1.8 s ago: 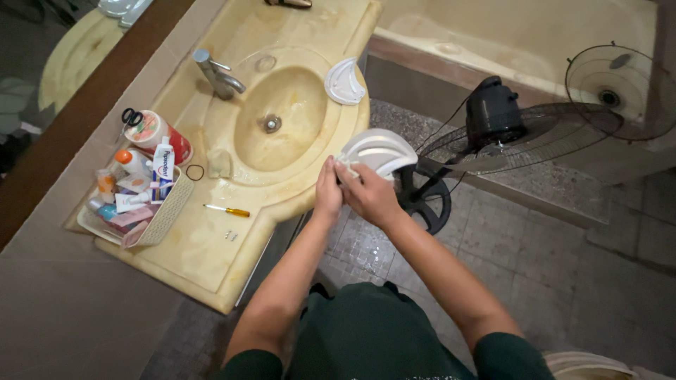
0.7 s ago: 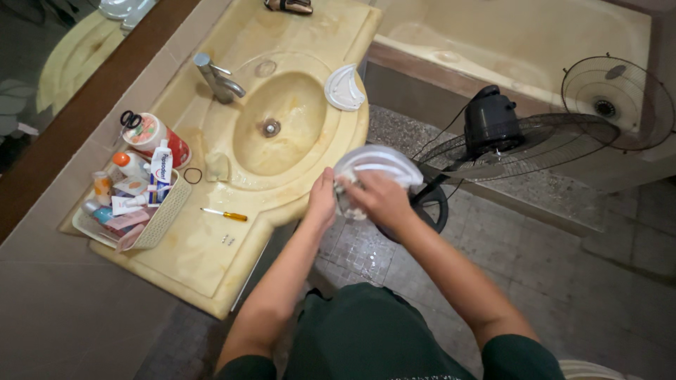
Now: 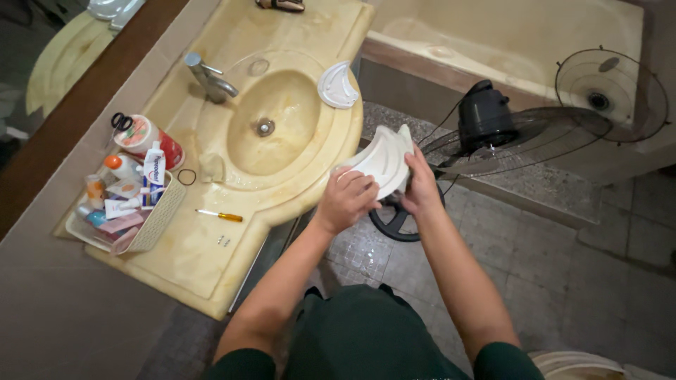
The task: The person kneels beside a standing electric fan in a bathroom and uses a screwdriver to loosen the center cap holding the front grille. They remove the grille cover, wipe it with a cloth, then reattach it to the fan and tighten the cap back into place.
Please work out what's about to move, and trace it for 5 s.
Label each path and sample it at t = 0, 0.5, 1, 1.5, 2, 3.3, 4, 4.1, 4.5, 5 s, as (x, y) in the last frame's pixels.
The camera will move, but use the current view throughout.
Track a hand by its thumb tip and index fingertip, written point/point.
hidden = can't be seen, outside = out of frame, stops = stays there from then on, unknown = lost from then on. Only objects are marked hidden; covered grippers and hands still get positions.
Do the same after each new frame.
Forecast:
silver crescent fan blade: (380, 163) (380, 164) (366, 165) (369, 157) (358, 161) (376, 161) (366, 168) (362, 169) (373, 157) (373, 172)
gray wiping cloth: (405, 142) (420, 141) (400, 137) (339, 184) (372, 132) (346, 195) (386, 119) (383, 126) (334, 182) (393, 118)
left hand: (381, 204)/(377, 186) (341, 156)/(355, 151) (328, 156)/(355, 150) (317, 157)/(342, 145) (321, 149)/(347, 146) (293, 164)/(359, 166) (307, 159)/(346, 162) (302, 159)/(344, 162) (290, 166)/(346, 159) (346, 168)/(351, 172)
right hand: (408, 154)/(402, 137) (412, 162)/(423, 139) (402, 159)/(410, 131) (343, 207)/(326, 189) (371, 146)/(364, 131) (356, 204)/(338, 192) (387, 130)/(394, 106) (376, 139)/(391, 109) (335, 199)/(328, 174) (394, 135)/(401, 108)

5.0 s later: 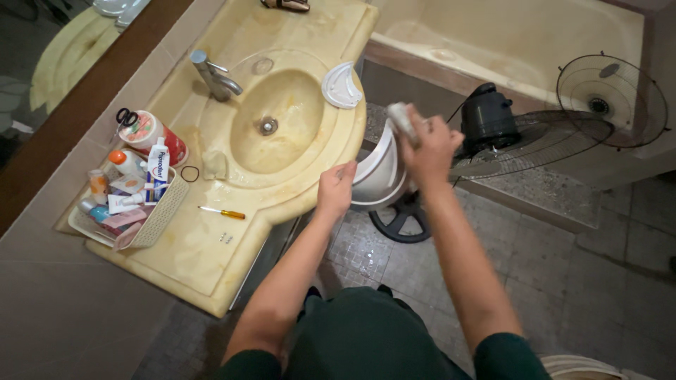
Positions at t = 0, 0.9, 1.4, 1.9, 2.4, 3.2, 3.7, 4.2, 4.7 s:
silver crescent fan blade: (378, 171) (378, 133) (378, 177) (392, 185) (398, 159) (375, 172) (345, 155) (373, 163) (296, 187)
gray wiping cloth: (400, 118) (356, 173) (396, 141) (414, 129) (412, 187) (390, 135) (361, 212) (352, 176) (348, 178)
left hand: (352, 167)/(356, 171) (338, 154)/(356, 152) (353, 172)/(363, 174) (373, 183)/(374, 179) (407, 213)/(401, 179) (344, 158)/(365, 151) (308, 148)/(329, 142) (319, 172)/(341, 168) (286, 204)/(281, 195)
right hand: (401, 135)/(409, 108) (360, 189)/(355, 165) (398, 163)/(400, 136) (413, 151)/(422, 126) (417, 169)/(419, 153) (393, 155)/(385, 129) (374, 220)/(353, 210) (357, 188)/(348, 163) (345, 172)/(340, 159)

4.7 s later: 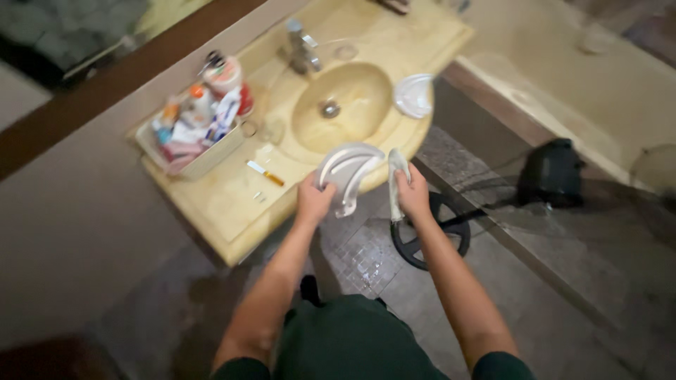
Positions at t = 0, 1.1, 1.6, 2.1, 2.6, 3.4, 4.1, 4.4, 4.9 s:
silver crescent fan blade: (346, 171) (146, 223) (201, 188) (202, 176) (193, 171) (310, 160) (490, 223) (529, 234) (544, 226)
gray wiping cloth: (397, 179) (214, 226) (228, 219) stops
yellow-handled screwdriver: (266, 173) (266, 173) (266, 174) (264, 175) (260, 190) (344, 187) (504, 249) (544, 262) (561, 262)
left hand: (332, 183)/(330, 173) (138, 240)/(134, 238) (192, 204)/(190, 202) (195, 193)/(189, 190) (189, 188)/(183, 184) (294, 170)/(293, 161) (473, 256)/(476, 247) (521, 268)/(522, 267) (546, 255)/(545, 254)
right hand: (397, 173)/(396, 160) (199, 227)/(191, 219) (250, 176)/(252, 171) (250, 172)/(250, 167) (246, 188)/(246, 184) (319, 188)/(320, 187) (498, 255)/(497, 251) (556, 267)/(558, 264) (568, 269)/(569, 267)

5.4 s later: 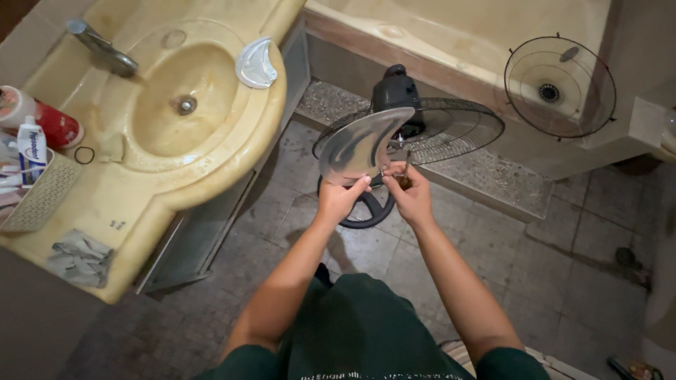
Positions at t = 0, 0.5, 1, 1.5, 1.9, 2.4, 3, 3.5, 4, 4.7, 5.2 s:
silver crescent fan blade: (358, 145) (360, 135) (339, 126) (301, 122) (277, 118) (274, 119) (287, 119) (348, 152) (376, 145) (399, 147) (417, 150)
yellow-handled screwdriver: (406, 174) (396, 165) (385, 164) (369, 153) (335, 175) (325, 175) (335, 173) (372, 180) (394, 171) (407, 164) (423, 167)
small metal screw: (381, 169) (372, 163) (360, 164) (337, 160) (318, 153) (313, 154) (317, 152) hidden hidden hidden hidden
left hand: (366, 179)/(366, 176) (361, 171)/(362, 167) (354, 168)/(357, 164) (331, 165)/(331, 163) (312, 159)/(309, 154) (308, 157)/(307, 154) (312, 155)/(311, 151) (345, 169)/(346, 163) (372, 158)/(373, 153) (390, 144)/(389, 138) (403, 139)/(402, 132)
right hand: (386, 180)/(388, 174) (376, 168)/(380, 165) (363, 170)/(367, 160) (366, 171)/(368, 156) (342, 188)/(340, 176) (330, 186)/(329, 177) (338, 183)/(342, 172) (374, 191)/(378, 184) (395, 180)/(397, 174) (405, 168)/(409, 163) (418, 169)/(421, 161)

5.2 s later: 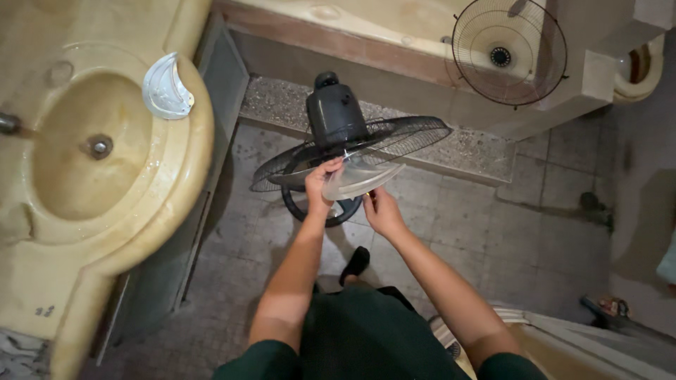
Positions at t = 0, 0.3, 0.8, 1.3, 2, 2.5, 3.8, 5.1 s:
silver crescent fan blade: (360, 177) (361, 170) (359, 153) (340, 147) (345, 141) (345, 141) (340, 134) (345, 136)
yellow-handled screwdriver: (371, 194) (369, 189) (366, 180) (363, 173) (363, 175) (365, 178) (358, 177) (359, 174)
left hand: (343, 167)/(340, 159) (344, 164)/(342, 157) (342, 158)/(336, 157) (346, 150)/(339, 148) (346, 149)/(341, 141) (348, 150)/(343, 145) (343, 145)/(337, 144) (343, 147)/(339, 143)
right hand: (365, 197)/(368, 187) (367, 193)/(370, 187) (364, 187)/(365, 183) (364, 183)/(363, 179) (364, 182)/(365, 178) (362, 182)/(369, 186) (362, 172)/(352, 181) (355, 182)/(363, 183)

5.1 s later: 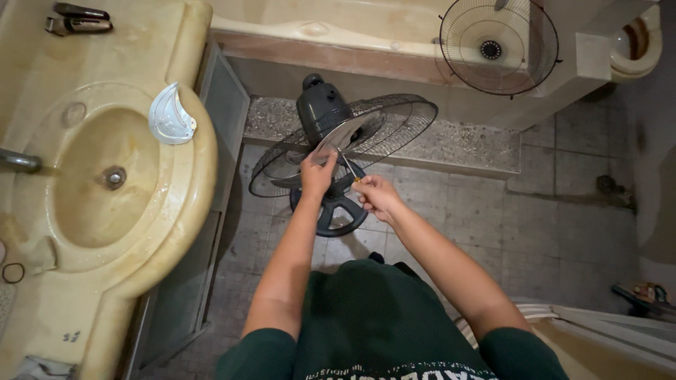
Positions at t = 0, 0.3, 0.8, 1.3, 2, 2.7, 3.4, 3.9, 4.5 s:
right hand: (351, 183)/(359, 183) (356, 175)/(356, 182) (349, 180)/(356, 183) (355, 178)/(346, 187) (350, 177)/(357, 181) (349, 177)/(359, 183) (357, 172)/(348, 184) (350, 176)/(353, 164) (348, 167)/(344, 154)

